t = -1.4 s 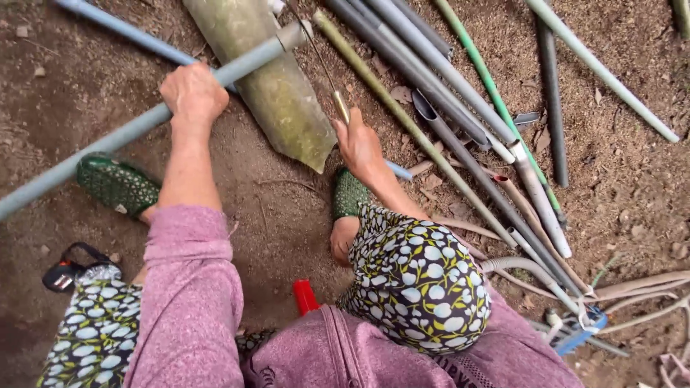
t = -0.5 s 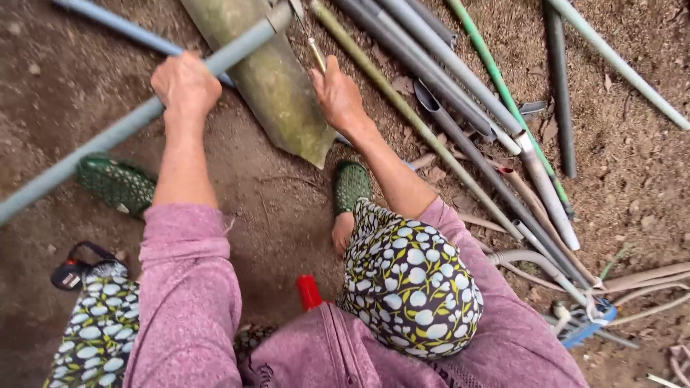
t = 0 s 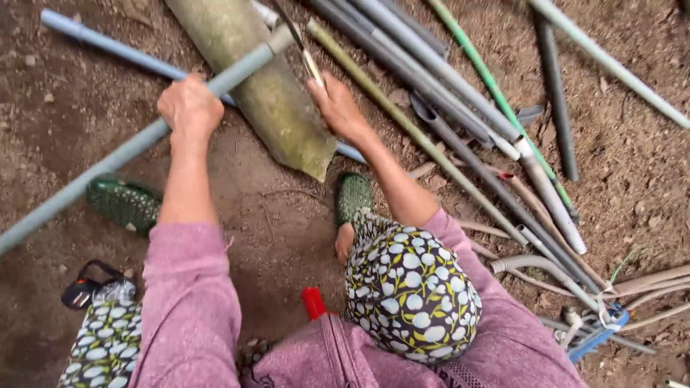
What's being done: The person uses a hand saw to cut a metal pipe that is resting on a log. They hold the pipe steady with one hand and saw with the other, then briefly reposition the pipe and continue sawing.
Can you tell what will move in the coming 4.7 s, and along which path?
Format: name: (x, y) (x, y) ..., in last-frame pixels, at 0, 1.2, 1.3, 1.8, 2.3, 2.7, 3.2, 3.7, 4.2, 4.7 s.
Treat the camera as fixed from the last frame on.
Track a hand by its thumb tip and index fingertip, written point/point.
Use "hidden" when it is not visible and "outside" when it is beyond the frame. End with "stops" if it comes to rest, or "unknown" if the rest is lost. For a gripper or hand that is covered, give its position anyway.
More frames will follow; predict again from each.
long grey pipe with end fitting: (119, 158) (125, 160) (126, 159) (128, 163) (127, 162) (131, 159) (128, 158) (131, 163) (131, 143) (132, 147)
curved sickle blade with handle: (305, 52) (333, 109) (334, 107) (324, 92) (317, 75) (324, 67) (332, 100) (324, 100) (319, 70) (302, 55)
left hand: (208, 100)/(203, 96) (219, 117)/(217, 110) (220, 117)/(216, 111) (218, 116)/(211, 114) (220, 117)/(211, 113) (217, 116)/(214, 109) (214, 117)/(213, 108) (215, 109)/(208, 107) (209, 102)/(201, 98) (202, 99)/(199, 94)
right hand: (312, 80)/(311, 90) (338, 132)/(344, 135) (340, 131)/(345, 133) (332, 114)/(338, 115) (323, 103)/(332, 107) (331, 96)/(334, 98) (339, 122)/(344, 127) (332, 116)/(337, 107) (322, 108)/(333, 96) (310, 84)/(317, 87)

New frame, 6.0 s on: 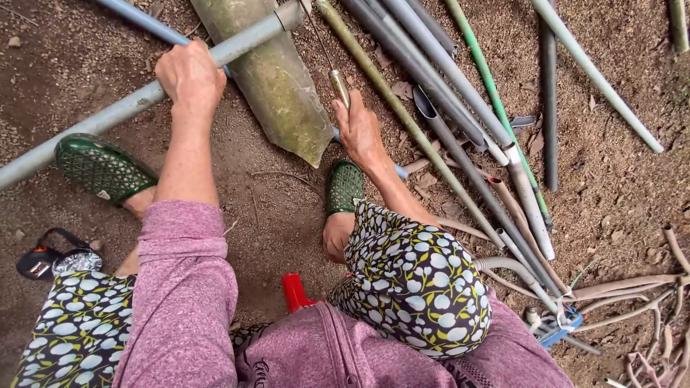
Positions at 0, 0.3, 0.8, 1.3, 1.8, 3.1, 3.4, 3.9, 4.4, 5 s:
curved sickle blade with handle: (333, 71) (327, 60) (333, 65) (336, 71) (331, 75) (335, 86) (333, 93) (326, 56) (315, 31) (329, 65)
right hand: (338, 105)/(340, 108) (331, 93)/(332, 97) (333, 95)/(335, 99) (338, 102)/(339, 108) (335, 103)/(336, 109) (337, 106)/(338, 113) (332, 99)/(337, 94) (330, 89)/(333, 98) (318, 76)/(322, 79) (331, 94)/(334, 96)

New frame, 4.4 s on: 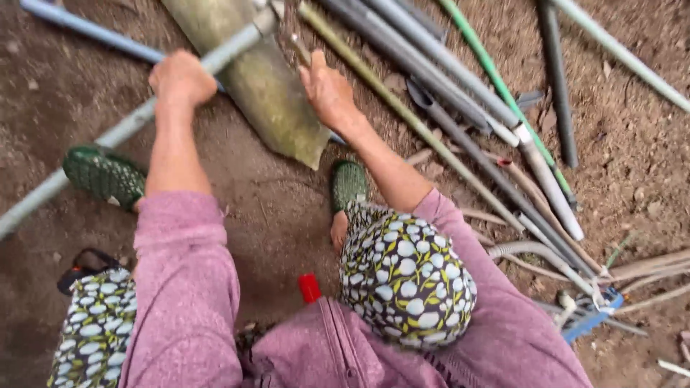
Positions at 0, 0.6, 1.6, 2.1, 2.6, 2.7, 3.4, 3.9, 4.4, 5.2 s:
curved sickle blade with handle: (294, 39) (313, 69) (291, 33) (296, 50) (292, 39) (307, 61) (291, 44) (310, 68) (299, 54) (293, 46)
left hand: (206, 92)/(200, 89) (205, 91)/(200, 89) (201, 88)/(198, 87) (206, 79)/(193, 69) (203, 86)/(195, 80) (204, 86)/(197, 81) (201, 88)/(195, 85) (196, 90)/(197, 87) (196, 84)/(191, 84) (192, 78)/(191, 73)
right hand: (303, 82)/(308, 84) (318, 97)/(322, 98) (299, 72)/(304, 77) (302, 67)/(307, 73) (302, 71)/(309, 79) (312, 86)/(319, 94) (302, 76)/(306, 79) (321, 96)/(326, 101) (307, 82)/(316, 85) (302, 74)/(309, 83)

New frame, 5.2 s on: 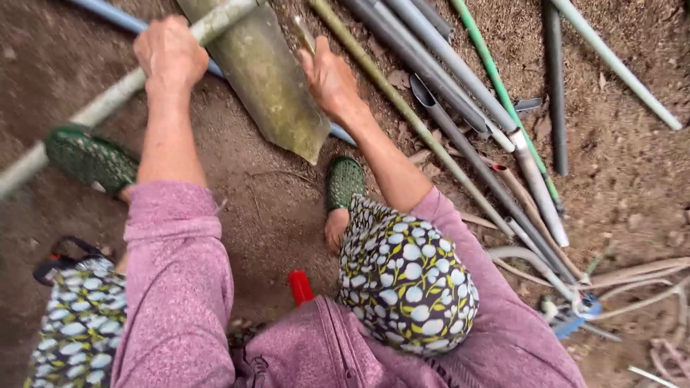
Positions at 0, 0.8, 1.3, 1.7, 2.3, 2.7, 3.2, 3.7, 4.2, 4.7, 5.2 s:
long grey pipe with end fitting: (99, 108) (105, 115) (109, 120) (112, 116) (112, 120) (112, 131) (104, 123) (43, 121) stops
curved sickle blade with handle: (299, 22) (310, 39) (324, 50) (318, 62) (305, 42) (306, 42) (296, 29) (332, 21) (465, 180) (608, 274) outside
left hand: (186, 48)/(185, 42) (201, 63)/(188, 36) (203, 69)/(192, 58) (198, 71)/(189, 56) (198, 70)/(193, 62) (201, 67)/(196, 58) (200, 64)/(194, 59) (219, 113)/(190, 83) (326, 192)/(324, 186) outside/(315, 383) outside
right hand: (307, 53)/(313, 63) (314, 75)/(315, 84) (328, 84)/(327, 85) (324, 93)/(328, 98) (315, 69)/(313, 80) (312, 68)/(316, 74) (303, 55)/(302, 65) (334, 57)/(330, 53) (438, 201)/(438, 194) (562, 274)/(546, 273) outside/(631, 383)

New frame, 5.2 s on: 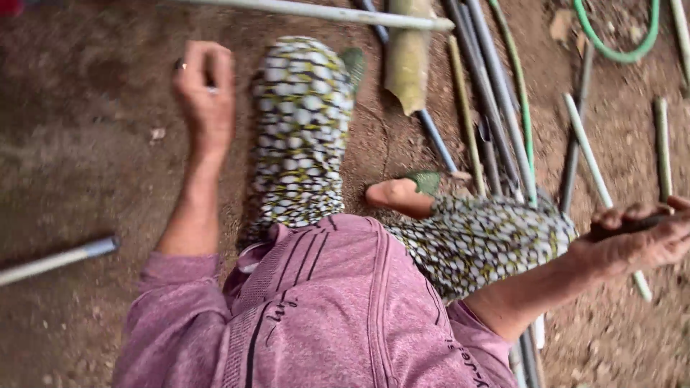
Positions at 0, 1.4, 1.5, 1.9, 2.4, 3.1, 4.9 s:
long grey pipe with end fitting: (264, 5) (271, 12) (287, 15) (251, 66) (245, 59) stops
curved sickle blade with handle: (663, 220) (615, 89) (609, 86) (573, 84) (566, 94) (518, 52) (491, 41)
left hand: (218, 55)/(229, 63) (327, 17)/(338, 15) (337, 15)/(347, 14) (322, 66)/(329, 61) (296, 79)/(285, 65) (218, 81)/(192, 77) unknown
right hand: (668, 231)/(668, 205) (582, 109)/(571, 118) (577, 107)/(567, 115) (547, 106)/(540, 112) (539, 114)/(530, 121) (500, 79)/(495, 86) (478, 68)/(476, 75)

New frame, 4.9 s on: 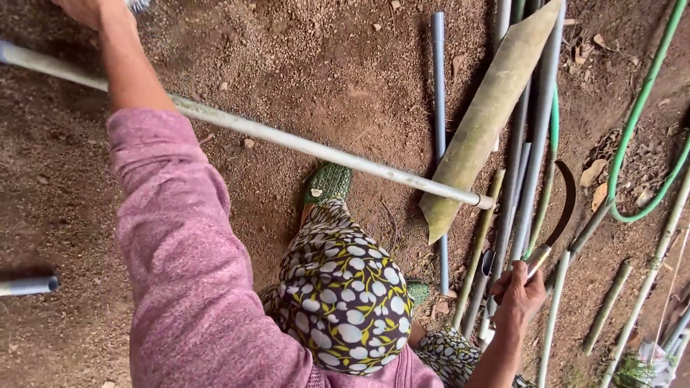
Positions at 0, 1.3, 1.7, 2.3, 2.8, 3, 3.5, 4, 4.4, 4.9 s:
long grey pipe with end fitting: (257, 130) (257, 130) (257, 130) (257, 130) (311, 121) (312, 119) (326, 116) (315, 114) (305, 111) (314, 111)
curved sickle blade with handle: (547, 247) outside outside (506, 319) (505, 236) (489, 224) (487, 224) (474, 220) stops
right hand: (521, 263)/(516, 267) outside outside (496, 330)/(493, 328) (493, 252)/(489, 251) (481, 239)/(475, 239) (476, 239)/(472, 242) (462, 232)/(461, 235) stops

